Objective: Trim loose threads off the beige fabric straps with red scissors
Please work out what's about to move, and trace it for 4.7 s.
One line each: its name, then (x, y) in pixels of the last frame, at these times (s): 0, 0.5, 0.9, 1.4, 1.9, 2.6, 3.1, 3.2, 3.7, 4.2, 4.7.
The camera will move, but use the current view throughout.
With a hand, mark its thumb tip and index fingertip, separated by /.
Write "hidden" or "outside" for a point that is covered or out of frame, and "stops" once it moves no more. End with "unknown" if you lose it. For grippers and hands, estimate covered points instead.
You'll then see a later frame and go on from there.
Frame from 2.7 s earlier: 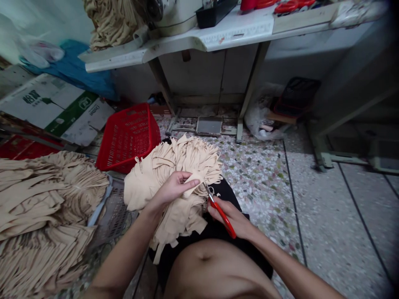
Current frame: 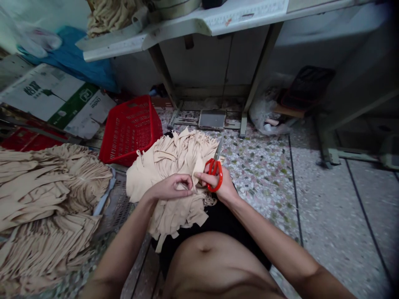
red-handled scissors: (214, 168) (233, 145) (233, 191) (229, 203) (230, 206) (233, 215) stops
beige fabric strap: (197, 173) (200, 171) (196, 176) (204, 178) (206, 184) (213, 194) (212, 196) (212, 196) (213, 197) (214, 197) (212, 192)
left hand: (193, 192)/(191, 189) (198, 179)/(197, 174) (202, 175)/(199, 177) (213, 182)/(207, 182) (214, 187)/(208, 189) (223, 199)/(219, 201) (217, 199)/(217, 197) (218, 198)/(217, 196) (219, 199)/(218, 199) (221, 200)/(219, 199) (219, 192)/(217, 191)
right hand: (197, 172)/(207, 172) (214, 156)/(223, 154) (221, 190)/(228, 197) (220, 205)/(224, 210) (218, 211)/(232, 214) (221, 218)/(235, 220) (222, 220)/(228, 224) (223, 218)/(228, 222) (220, 218)/(227, 220) (220, 217)/(232, 221) (224, 217)/(223, 223)

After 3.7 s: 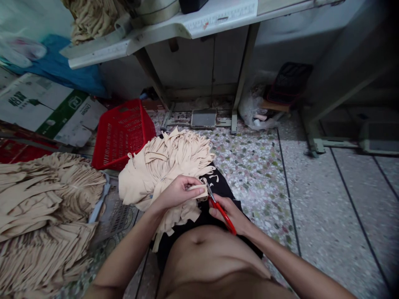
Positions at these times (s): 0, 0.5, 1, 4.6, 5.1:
red-handled scissors: (218, 208) (220, 206) (220, 208) outside (331, 110)
right hand: (208, 210)/(215, 212) (209, 209)/(221, 212) (211, 208)/(212, 215) outside unknown

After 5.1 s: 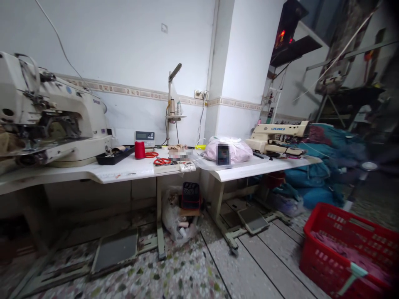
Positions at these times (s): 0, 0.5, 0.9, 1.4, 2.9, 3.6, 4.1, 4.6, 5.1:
red-handled scissors: (210, 251) outside outside outside outside outside outside outside outside

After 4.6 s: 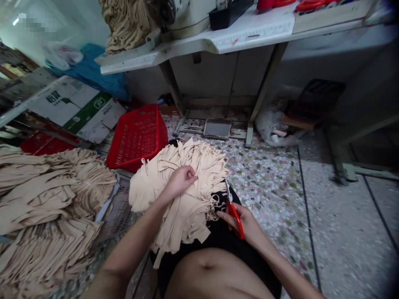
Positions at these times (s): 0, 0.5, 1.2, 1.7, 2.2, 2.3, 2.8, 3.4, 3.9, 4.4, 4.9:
red-handled scissors: (233, 211) (237, 202) (228, 212) (225, 211) (226, 216) (227, 216) (228, 222) (236, 198) (227, 195) (229, 168) (234, 185)
beige fabric strap: hidden (203, 174) (202, 186) (203, 188) (206, 193) (207, 193) (211, 198) hidden hidden hidden hidden
beige fabric strap: hidden hidden hidden hidden hidden hidden hidden hidden (202, 195) (209, 179) (211, 182)
left hand: (198, 177)/(195, 176) (210, 179)/(205, 173) (211, 184)/(209, 186) (212, 189)/(211, 191) unknown
right hand: (218, 212)/(229, 218) (221, 204)/(230, 210) (216, 212)/(224, 217) (213, 212)/(223, 215) (214, 217)/(227, 221) (215, 217)/(226, 222) (214, 223)/(229, 228) (219, 201)/(228, 204) (211, 196)/(219, 202) (215, 168)/(222, 169) (221, 182)/(225, 187)

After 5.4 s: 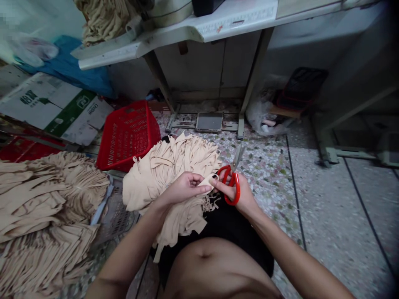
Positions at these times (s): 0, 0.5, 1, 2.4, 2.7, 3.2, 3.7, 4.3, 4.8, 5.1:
red-handled scissors: (231, 178) (229, 206) (227, 203) (225, 222) (221, 219) (232, 210) (221, 170) (201, 177) (216, 155) (219, 173)
beige fabric strap: (208, 181) (200, 179) (203, 180) (201, 204) (201, 202) hidden hidden hidden hidden hidden
beige fabric strap: hidden hidden hidden hidden hidden hidden hidden (187, 185) (191, 177) (191, 172)
left hand: (211, 190)/(207, 190) (210, 180)/(206, 180) (213, 181)/(209, 182) (204, 213)/(196, 217) (208, 206)/(203, 211) (203, 227)/(199, 230) (187, 179)/(187, 179) (186, 198)/(181, 197) (187, 185)/(188, 180) (192, 174)/(187, 174)
right hand: (211, 183)/(221, 180) (218, 206)/(224, 209) (214, 200)/(225, 206) (214, 228)/(229, 229) (209, 223)/(217, 225) (216, 212)/(228, 216) (208, 171)/(214, 172) (185, 184)/(196, 182) (199, 167)/(209, 164) (206, 174)/(215, 181)

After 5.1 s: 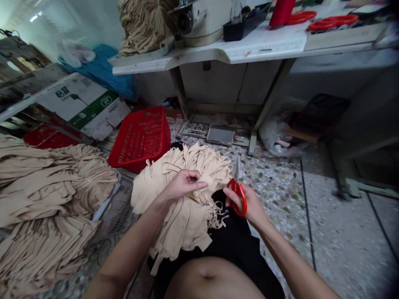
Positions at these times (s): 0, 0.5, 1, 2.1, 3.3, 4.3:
red-handled scissors: (236, 190) (231, 220) (233, 226) (235, 213) (231, 222) (229, 220)
beige fabric strap: (206, 184) (207, 192) (210, 198) hidden hidden hidden
beige fabric strap: hidden hidden hidden hidden (202, 191) (207, 198)
left hand: (208, 187)/(202, 186) (215, 197)/(211, 198) (219, 203)/(214, 204) (193, 187)/(192, 185) (213, 188)/(211, 191) (218, 197)/(214, 195)
right hand: (223, 190)/(230, 198) (221, 219)/(223, 227) (221, 230)/(234, 234) (219, 219)/(231, 222) (220, 221)/(224, 224) (218, 221)/(230, 227)

